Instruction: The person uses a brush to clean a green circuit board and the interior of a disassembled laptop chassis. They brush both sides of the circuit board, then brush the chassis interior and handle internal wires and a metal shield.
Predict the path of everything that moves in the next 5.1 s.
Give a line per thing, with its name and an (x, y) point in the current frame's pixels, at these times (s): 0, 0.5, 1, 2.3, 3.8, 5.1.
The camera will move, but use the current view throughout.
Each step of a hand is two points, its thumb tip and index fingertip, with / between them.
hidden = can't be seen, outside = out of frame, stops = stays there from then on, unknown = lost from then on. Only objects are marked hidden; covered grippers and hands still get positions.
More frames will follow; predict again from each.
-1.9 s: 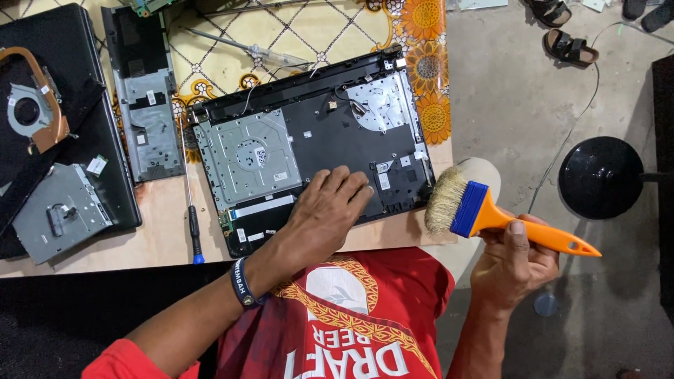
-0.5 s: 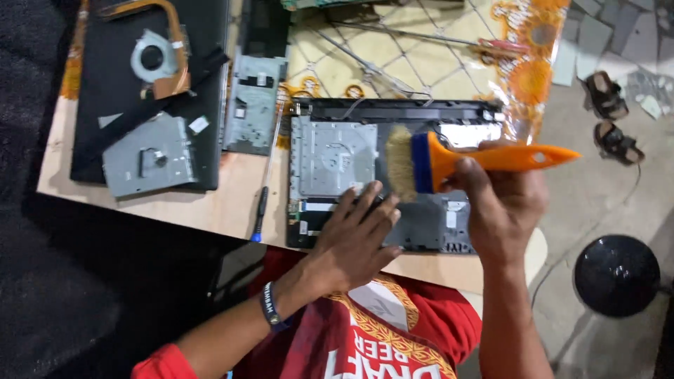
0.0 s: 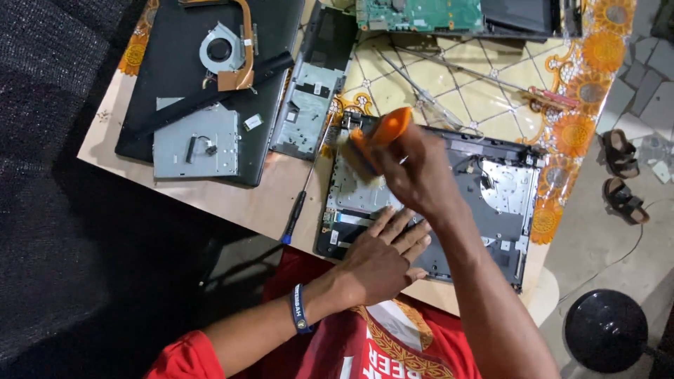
orange-handled paintbrush with blue band: (377, 142) (375, 109) (426, 152) (620, 252) (564, 247) (567, 248)
black display cable with flat connector: (479, 171) (479, 171) hidden (485, 145) hidden (514, 168)
left hand: (428, 273)/(428, 238) (426, 271)/(430, 235) (427, 270)/(431, 232) (480, 148)/(479, 153) (476, 165)/(480, 157) (512, 168)/(522, 161)
right hand: (378, 144)/(382, 146) (386, 104)/(381, 94) (429, 152)/(421, 144) (645, 258)/(649, 255) (590, 258)/(590, 254) (591, 256)/(590, 251)

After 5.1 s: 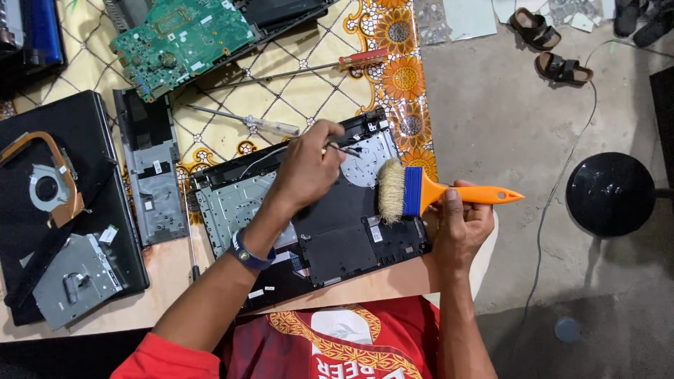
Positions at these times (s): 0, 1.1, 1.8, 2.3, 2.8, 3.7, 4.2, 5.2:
short power jack cable with white plug: hidden hidden hidden (366, 115) (375, 109) (362, 89) (358, 110) (281, 36)
black display cable with flat connector: (345, 149) (364, 128) (339, 123) hidden hidden hidden hidden (319, 101)
left hand: (336, 154)/(346, 141) (360, 128)/(365, 129) (340, 124)/(342, 124) (349, 130)/(345, 126) (371, 121)/(371, 110) (356, 107)/(350, 113) (359, 119)/(357, 115) (297, 61)/(295, 97)

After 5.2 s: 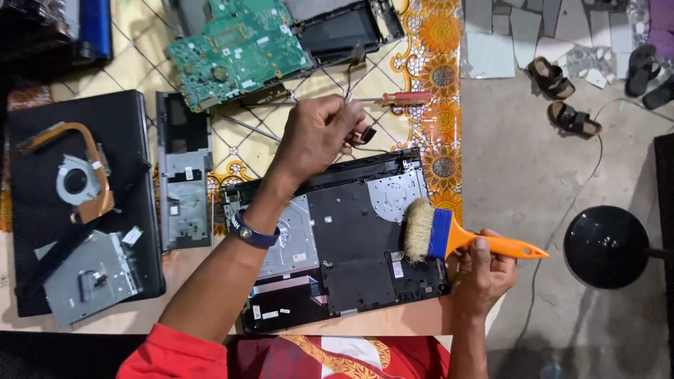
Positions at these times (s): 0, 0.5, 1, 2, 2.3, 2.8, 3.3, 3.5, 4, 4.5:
orange-handled paintbrush with blue band: (463, 239) (465, 241) (462, 242) (474, 242) (462, 203) (433, 192) (470, 169) (445, 176) (455, 169) (450, 184)
short power jack cable with white plug: (350, 79) (327, 112) (347, 191) (281, 185) (279, 189) (281, 187) (282, 186) (283, 184) (281, 185) (286, 188)
black display cable with flat connector: (364, 137) (343, 173) (376, 226) (362, 199) stops
left hand: (362, 105)/(349, 135) (340, 138)/(337, 161) (373, 224)/(377, 235) (272, 222)/(265, 214) (270, 225)/(265, 220) stops
right hand: (481, 241)/(485, 232) (486, 244)/(489, 237) (484, 246)/(487, 237) (500, 247)/(495, 242) (469, 209)/(472, 198) (433, 199)/(429, 196) (468, 178)/(461, 177) (462, 176)/(457, 171) (465, 151)/(466, 151) (452, 182)/(442, 180)

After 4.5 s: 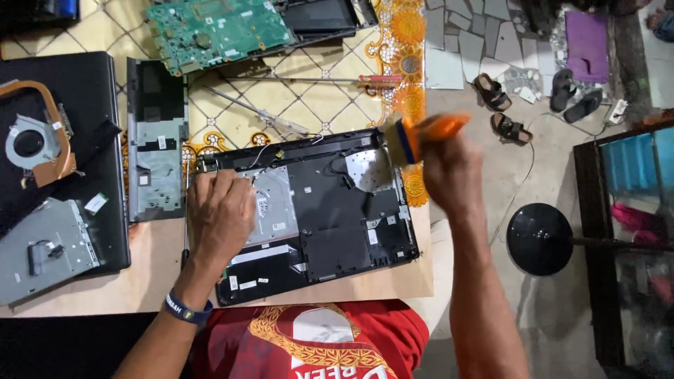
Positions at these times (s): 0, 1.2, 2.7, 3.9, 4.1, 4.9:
orange-handled paintbrush with blue band: (421, 134) (430, 239) (242, 198) (379, 184) (306, 179) (166, 153)
short power jack cable with white plug: (264, 151) hidden hidden hidden (139, 185) (157, 256)
left hand: (246, 188)/(245, 188) (346, 278)/(353, 239) (309, 303)/(318, 260) (199, 174)/(208, 187) (165, 205)/(178, 215) (168, 269)/(182, 266)
right hand: (423, 131)/(414, 131) (445, 261)/(438, 247) (260, 206)/(245, 201) (386, 186)/(383, 175) (315, 186)/(301, 176) (187, 165)/(176, 157)

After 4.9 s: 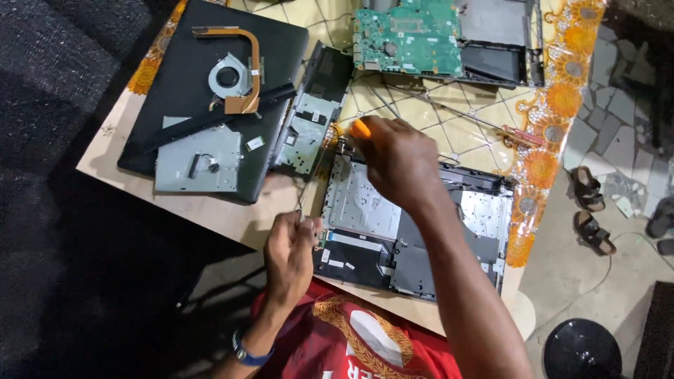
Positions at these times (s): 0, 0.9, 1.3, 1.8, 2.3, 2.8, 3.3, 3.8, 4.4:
orange-handled paintbrush with blue band: (355, 130) (379, 220) (561, 346) (376, 205) (324, 157) (335, 56) (360, 17) (573, 150) (518, 116)
short power jack cable with white plug: (300, 206) (298, 221) (316, 218) (294, 244) (244, 231) (227, 226) (211, 230) (263, 228) (364, 233)
left hand: (305, 221)/(312, 223) (307, 243)/(312, 237) (319, 245)/(319, 236) (303, 277)/(317, 268) (250, 251)/(265, 240) (236, 246)/(245, 234) (227, 242)/(234, 236) (274, 240)/(277, 234) (366, 257)/(367, 239)
right hand: (365, 145)/(361, 135) (386, 217)/(380, 215) (592, 338)/(578, 323) (400, 199)/(402, 195) (337, 130)/(337, 133) (344, 40)/(345, 56) outside/(399, 0) (601, 151)/(637, 160) (557, 125)/(559, 131)

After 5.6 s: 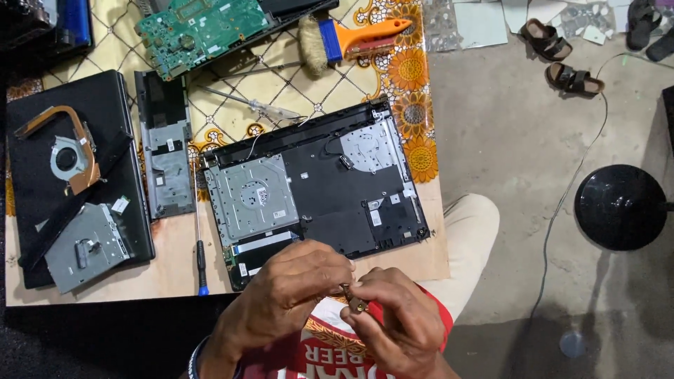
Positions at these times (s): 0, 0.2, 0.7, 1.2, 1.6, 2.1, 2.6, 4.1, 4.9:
short power jack cable with white plug: (349, 295) (360, 271) (383, 154) (378, 110) stops
left hand: (342, 288)/(352, 282) (344, 273)/(352, 265) (363, 164)/(361, 158) (358, 125)/(360, 124) (353, 127)/(355, 129) (354, 130)/(354, 134) (355, 133)/(355, 136) (352, 116)/(352, 116) (360, 122)/(356, 119)
right hand: (351, 308)/(356, 288) (371, 281)/(375, 262) (396, 151)/(395, 138) (392, 106)/(390, 97) (391, 112)/(389, 101) (392, 109)/(387, 104) (399, 106)/(396, 111) (382, 116)/(392, 112) (388, 120)/(393, 111)

